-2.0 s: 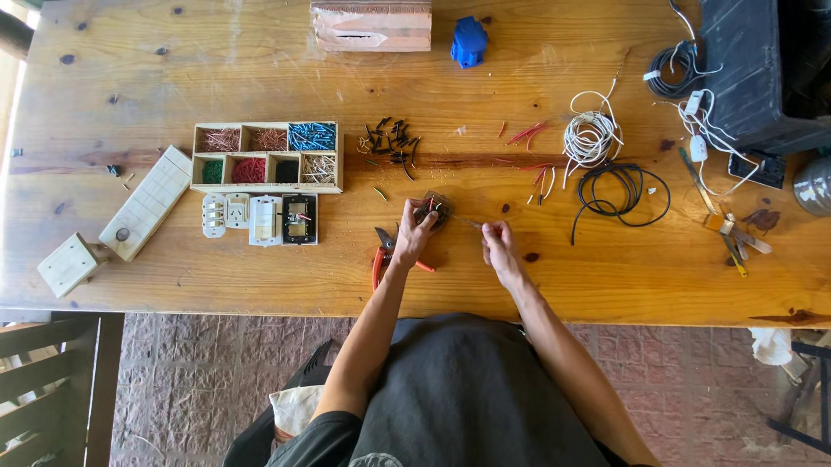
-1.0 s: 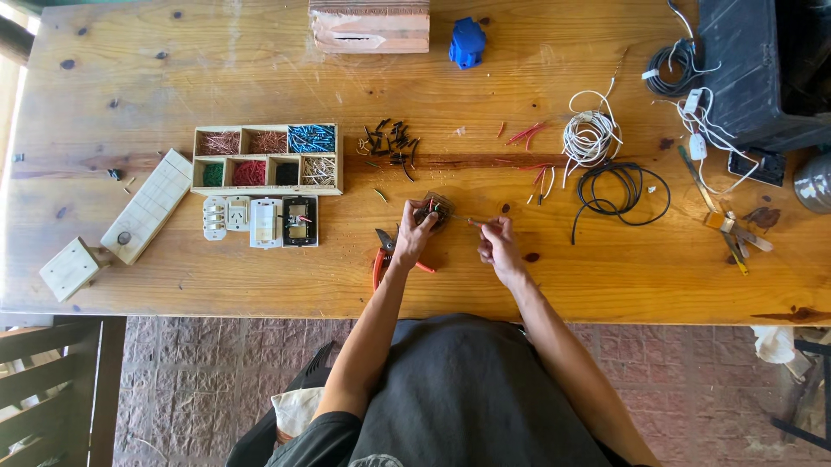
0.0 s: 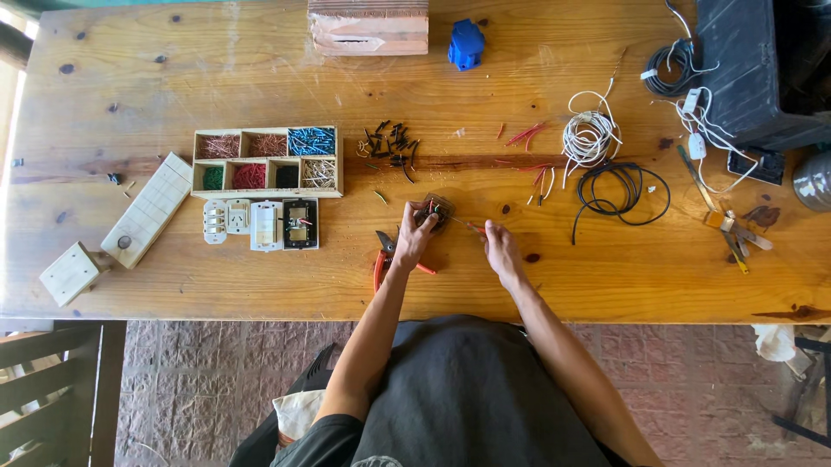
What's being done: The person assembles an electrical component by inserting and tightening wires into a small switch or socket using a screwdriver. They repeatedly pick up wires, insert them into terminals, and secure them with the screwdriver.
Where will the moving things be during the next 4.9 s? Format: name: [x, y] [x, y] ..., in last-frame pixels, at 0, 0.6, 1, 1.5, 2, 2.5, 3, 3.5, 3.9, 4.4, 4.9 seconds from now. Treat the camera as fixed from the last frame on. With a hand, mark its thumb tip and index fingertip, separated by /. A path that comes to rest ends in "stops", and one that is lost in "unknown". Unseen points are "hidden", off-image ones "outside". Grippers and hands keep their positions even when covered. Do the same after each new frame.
small dark socket with wires: [434, 213] [434, 213] [433, 214] [433, 215] [433, 215] [454, 227] [465, 237] stops
red-handled screwdriver: [478, 230] [479, 228] [480, 230] [478, 232] [506, 224] stops
left hand: [435, 213]/[427, 205] [436, 212]/[427, 204] [436, 213]/[427, 205] [436, 213]/[427, 205] [435, 216]/[428, 200] [446, 232]/[440, 202] [459, 227]/[460, 211] [452, 232]/[448, 215] stops
right hand: [488, 219]/[481, 238] [486, 228]/[487, 230] [484, 230]/[484, 234] [485, 228]/[482, 242] [512, 230]/[521, 229] [509, 241]/[528, 229] [479, 241]/[479, 239] [479, 240]/[479, 236] [483, 242]/[479, 249] [482, 244]/[483, 258] [486, 238]/[486, 258]

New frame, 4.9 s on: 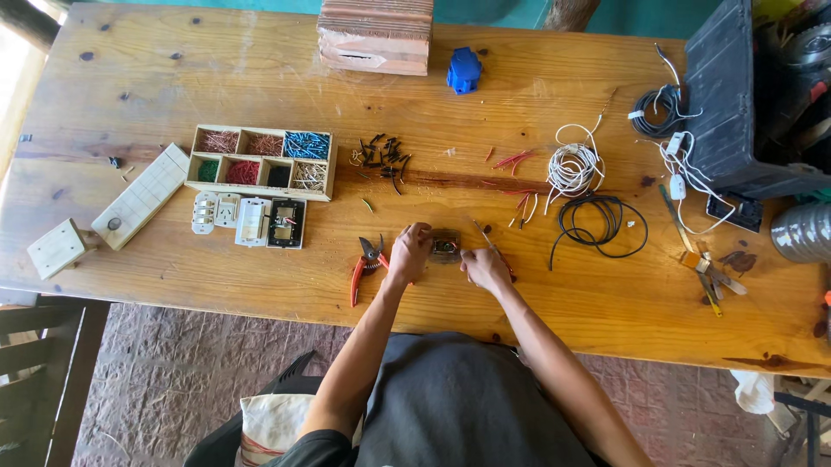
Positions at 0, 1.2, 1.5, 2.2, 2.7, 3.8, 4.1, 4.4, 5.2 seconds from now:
short black wire piece: hidden hidden hidden [350, 146] [395, 193] [431, 211] stops
left hand: [430, 242]/[429, 229] [329, 187]/[334, 179] [331, 185]/[336, 177] [335, 169]/[344, 170] [387, 188]/[390, 185] [434, 222]/[431, 218] [433, 218]/[431, 209] [435, 214]/[434, 207] [427, 207]/[422, 238]
right hand: [463, 253]/[461, 272] [350, 164]/[357, 165] [338, 155]/[348, 149] [349, 147]/[353, 153] [399, 198]/[400, 201] [434, 213]/[435, 204] [438, 208]/[437, 206] [439, 209]/[439, 207] [437, 215]/[437, 214]

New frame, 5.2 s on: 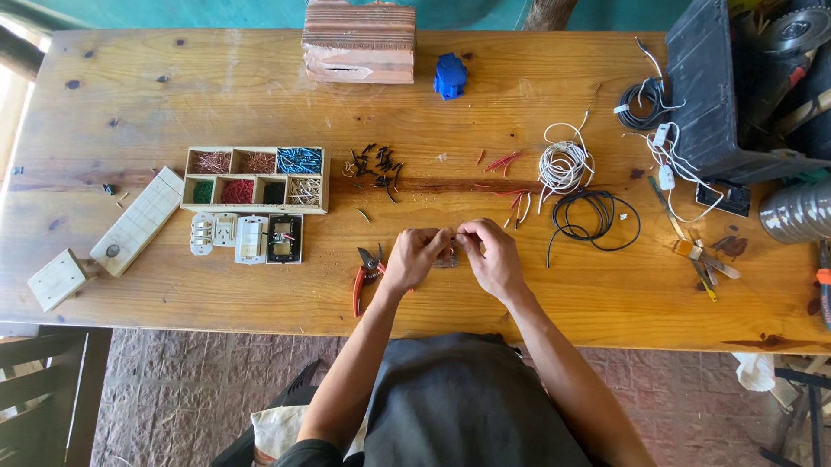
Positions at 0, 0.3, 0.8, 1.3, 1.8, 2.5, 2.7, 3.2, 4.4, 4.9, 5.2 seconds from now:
small dark socket with wires: [445, 256] [445, 256] [445, 256] [445, 256] [445, 256] [443, 251] [445, 252] [447, 253] [445, 229] stops
short black wire piece: [453, 235] [458, 238] [449, 237] [454, 235] [450, 236] [457, 276] [452, 272] [464, 264] [464, 228] stops
left hand: [450, 228]/[446, 259] [454, 239]/[452, 235] [441, 232]/[437, 249] [451, 239]/[449, 237] [448, 233]/[453, 232] [428, 250]/[437, 231] [427, 261]/[431, 241] [441, 265]/[439, 232] [453, 244]/[438, 208] stops
right hand: [459, 235]/[459, 233] [463, 237]/[463, 235] [455, 238]/[457, 234] [459, 235]/[460, 234] [448, 246]/[446, 238] [458, 283]/[457, 277] [454, 279]/[454, 275] [463, 271]/[463, 266] [475, 233]/[460, 223] [477, 234]/[470, 228] [479, 227]/[471, 224]

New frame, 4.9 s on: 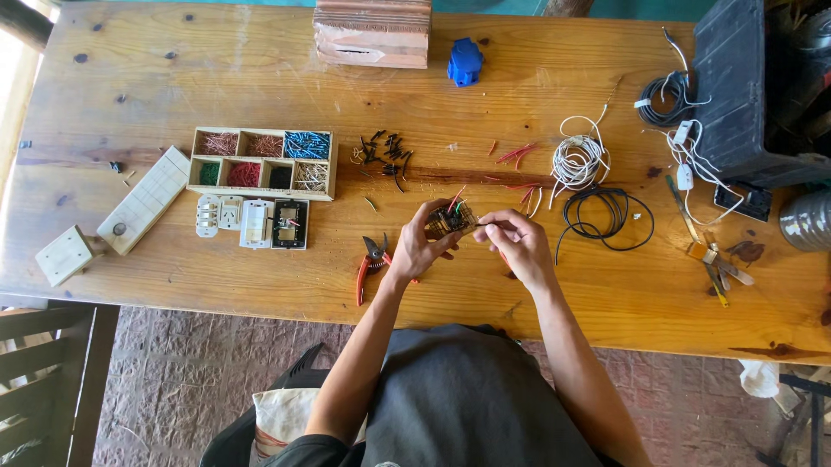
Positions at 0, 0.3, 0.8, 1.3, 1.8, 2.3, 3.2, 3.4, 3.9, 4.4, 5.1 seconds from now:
small dark socket with wires: [452, 221] [453, 219] [450, 220] [448, 221] [447, 221] [447, 219] [453, 219] [451, 220] [449, 232] [435, 226] [425, 222]
red-handled screwdriver: [504, 256] [504, 256] hidden hidden hidden hidden hidden hidden hidden [499, 246] [491, 228]
short black wire piece: [484, 224] [480, 224] [470, 219] [466, 217] [470, 218] [469, 216] [474, 215] [474, 216] hidden hidden hidden
left hand: [460, 235]/[450, 201] [462, 234]/[451, 199] [465, 234]/[452, 198] [464, 234]/[450, 198] [461, 233]/[448, 200] [460, 234]/[445, 200] [466, 231]/[448, 197] [465, 236]/[444, 201] [456, 247]/[453, 218] [443, 235]/[438, 216] [435, 224]/[429, 205]
right hand: [488, 229]/[480, 223] [490, 222]/[482, 219] [476, 209]/[472, 212] [470, 212]/[467, 213] [464, 221]/[463, 213] [463, 216]/[464, 212] [475, 220]/[474, 211] [474, 223]/[471, 210] [468, 227]/[458, 212] [498, 259]/[510, 252] [506, 234]/[504, 225]

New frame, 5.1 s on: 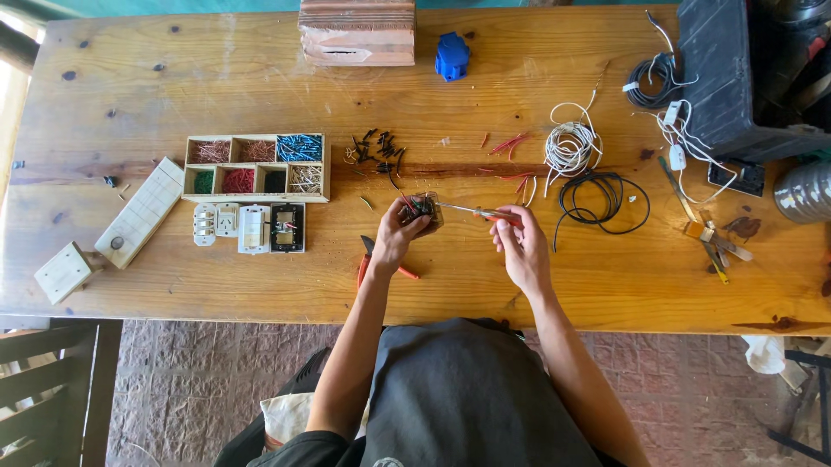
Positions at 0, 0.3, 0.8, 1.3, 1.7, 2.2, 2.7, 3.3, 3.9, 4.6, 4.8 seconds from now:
red-handled screwdriver: [486, 214] [476, 217] stops
right hand: [501, 220]/[498, 211] [490, 224]/[486, 214] [488, 225]/[486, 216] [486, 224]/[481, 234] [479, 229]/[481, 232] [484, 219]/[488, 232] [477, 225]/[484, 220] [478, 227]/[479, 230] [481, 225]/[482, 228] [487, 224]/[486, 233] [483, 228]/[484, 221]

